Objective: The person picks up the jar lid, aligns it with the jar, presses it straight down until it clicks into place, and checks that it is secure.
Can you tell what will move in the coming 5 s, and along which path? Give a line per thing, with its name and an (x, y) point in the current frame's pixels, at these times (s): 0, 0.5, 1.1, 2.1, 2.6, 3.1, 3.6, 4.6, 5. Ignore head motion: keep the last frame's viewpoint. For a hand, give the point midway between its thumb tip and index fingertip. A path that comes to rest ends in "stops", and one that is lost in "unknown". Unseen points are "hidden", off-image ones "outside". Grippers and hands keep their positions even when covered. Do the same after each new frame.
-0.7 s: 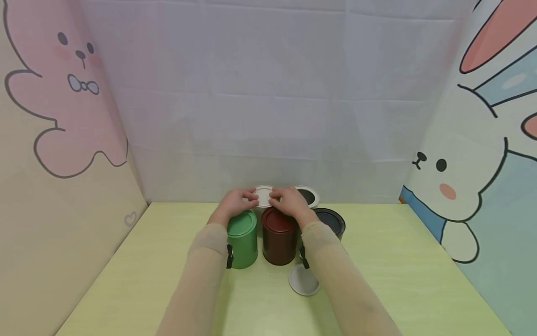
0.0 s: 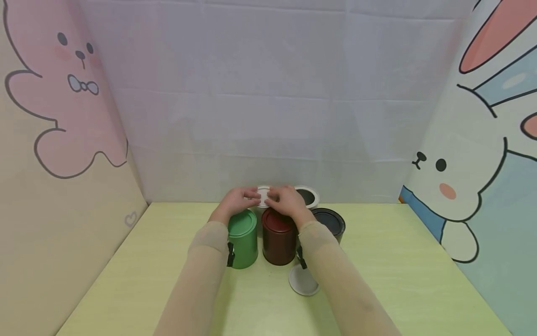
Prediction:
left hand: (259, 198) (260, 200) (259, 200) (260, 198) (258, 206) (256, 223) (261, 241) (289, 272) (295, 276)

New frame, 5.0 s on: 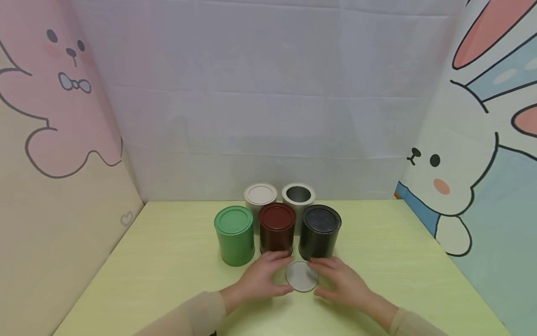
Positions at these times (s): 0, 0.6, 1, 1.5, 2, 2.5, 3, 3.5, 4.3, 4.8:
white round jar lid: (302, 276) (302, 276) (303, 277) (302, 280) (300, 281) (301, 274) (301, 258) (299, 240) (298, 212) (297, 193)
left hand: (291, 273) (297, 279) (296, 280) (294, 283) (293, 283) (291, 276) (290, 260) (288, 244) (290, 214) (291, 194)
right hand: (311, 278) (311, 280) (309, 282) (308, 283) (305, 283) (308, 279) (309, 261) (307, 243) (303, 216) (302, 195)

